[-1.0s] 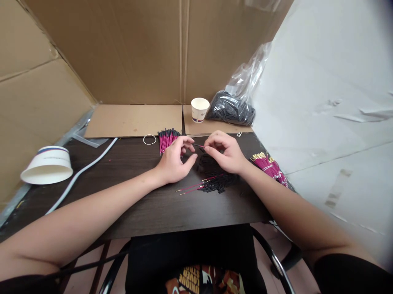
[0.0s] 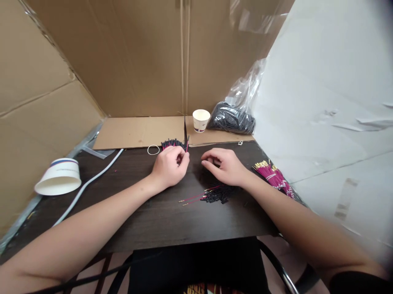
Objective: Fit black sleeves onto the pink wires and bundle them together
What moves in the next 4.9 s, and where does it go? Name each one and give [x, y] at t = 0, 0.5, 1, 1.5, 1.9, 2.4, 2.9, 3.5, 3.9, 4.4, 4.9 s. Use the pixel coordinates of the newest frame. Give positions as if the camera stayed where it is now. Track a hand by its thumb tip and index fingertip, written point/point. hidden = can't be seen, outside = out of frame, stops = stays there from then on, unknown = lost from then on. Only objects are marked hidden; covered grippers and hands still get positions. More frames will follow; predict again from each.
pink wire with gold terminal: [192, 199] [192, 199] [192, 199] [194, 190] [200, 168] [205, 170] [213, 157] [211, 156] [210, 157] stops
left hand: [187, 154]/[183, 163] [177, 154]/[173, 160] [197, 175]/[196, 175] [196, 175]/[192, 176] [197, 173]/[194, 175] [197, 173]/[196, 175] [198, 161]/[198, 161] stops
right hand: [203, 163]/[202, 163] [209, 176]/[212, 176] [202, 194]/[205, 197] [204, 187]/[207, 189] [210, 162]/[204, 161] [213, 165]/[213, 168] [221, 151]/[223, 157] [219, 152]/[222, 157] [216, 152]/[220, 158] [214, 154]/[217, 159] [213, 156]/[216, 160]

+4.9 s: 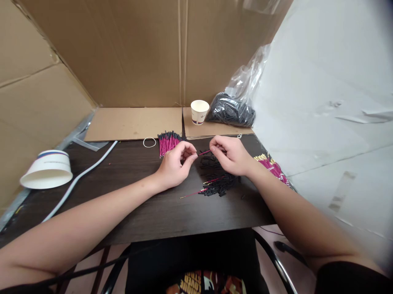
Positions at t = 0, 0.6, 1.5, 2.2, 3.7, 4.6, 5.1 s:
pink wire with gold terminal: [208, 152] [201, 143] [195, 150] [201, 157] [200, 156] [197, 151] [198, 154]
left hand: [196, 156]/[194, 154] [201, 153]/[199, 150] stops
right hand: [211, 149]/[214, 154] [205, 142]/[207, 145] [194, 160]/[195, 161] [199, 163]/[205, 168] [199, 163]/[204, 168] [197, 159]/[199, 167] [197, 164]/[202, 170]

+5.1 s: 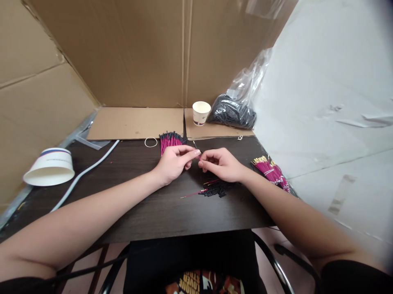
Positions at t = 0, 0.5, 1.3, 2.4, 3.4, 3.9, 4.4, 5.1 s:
pink wire with gold terminal: [198, 154] [202, 162] [213, 137] [210, 148] [210, 152] stops
left hand: [202, 152]/[198, 156] [196, 146]/[193, 150] [202, 168]/[209, 167] [198, 163]/[199, 165] [198, 158]/[198, 158] stops
right hand: [198, 165]/[203, 170] [210, 171]/[216, 175] [211, 142]/[209, 141] [215, 148]/[212, 153] [217, 151]/[214, 155] [218, 151]/[214, 156] [218, 151]/[214, 156] [215, 154]/[210, 157]

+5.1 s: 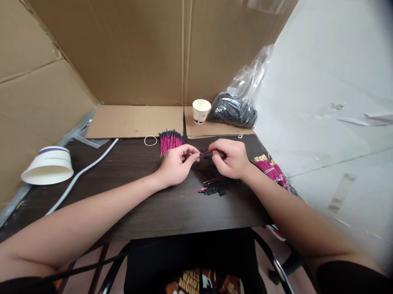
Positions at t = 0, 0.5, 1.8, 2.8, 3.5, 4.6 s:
pink wire with gold terminal: [209, 152] [208, 152] [205, 147] [181, 148] hidden hidden
pink wire with gold terminal: [193, 193] [193, 193] [193, 193] [193, 193] [189, 190] [206, 146]
small black sleeve: [202, 154] [202, 154] [200, 139] [181, 137] hidden hidden
left hand: [200, 156]/[199, 155] [201, 157]/[200, 157] [200, 154]/[197, 147] [175, 140]/[170, 145] [185, 146]/[186, 147] [201, 169]/[203, 171]
right hand: [215, 152]/[210, 156] [214, 153]/[208, 155] [209, 151]/[206, 151] [201, 186]/[203, 184] [192, 186]/[195, 190] [208, 146]/[204, 148]

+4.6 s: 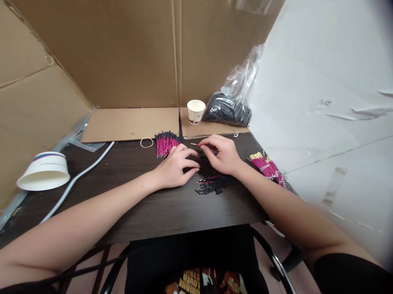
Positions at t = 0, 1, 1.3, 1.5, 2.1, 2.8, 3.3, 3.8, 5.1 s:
pink wire with gold terminal: [201, 145] [204, 149] [202, 152] [202, 152] [201, 153] [200, 154] [200, 154] [199, 155] [181, 145]
small black sleeve: hidden hidden [193, 152] [192, 152] [194, 152] [195, 156] [198, 155] [197, 156] [181, 136]
left hand: [198, 169]/[200, 171] [190, 155]/[191, 159] [188, 151]/[189, 154] [188, 151]/[189, 155] [191, 152]/[191, 155] [193, 155]/[193, 156] [195, 156]/[196, 157] [196, 157]/[197, 158] [178, 149]/[174, 156]
right hand: [203, 146]/[200, 148] [206, 150]/[205, 154] [207, 153]/[206, 157] [207, 153]/[206, 157] [207, 154]/[205, 157] [206, 156]/[203, 159] [206, 156]/[203, 159] [205, 157]/[201, 160] [200, 153]/[199, 154]

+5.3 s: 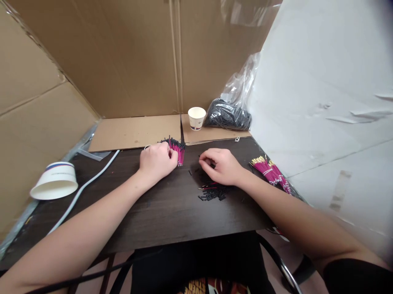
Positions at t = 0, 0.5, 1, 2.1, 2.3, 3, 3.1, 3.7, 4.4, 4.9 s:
pink wire with gold terminal: hidden hidden hidden hidden hidden [204, 190] [204, 189] [203, 159] stops
left hand: [172, 153]/[168, 158] [180, 157]/[178, 161] [187, 172]/[190, 172] [192, 166]/[193, 169] [193, 166]/[195, 168] [195, 167]/[199, 168] [195, 167]/[199, 168] [192, 159]/[194, 158] [195, 164]/[197, 164] [194, 163]/[195, 164]
right hand: [202, 162]/[202, 165] [215, 167]/[218, 168] [206, 190]/[207, 190] [205, 177]/[205, 179] [208, 182]/[207, 183] [209, 188]/[209, 190] [208, 188]/[208, 190] [206, 163]/[206, 163] [207, 162]/[206, 162] [207, 158]/[207, 159]

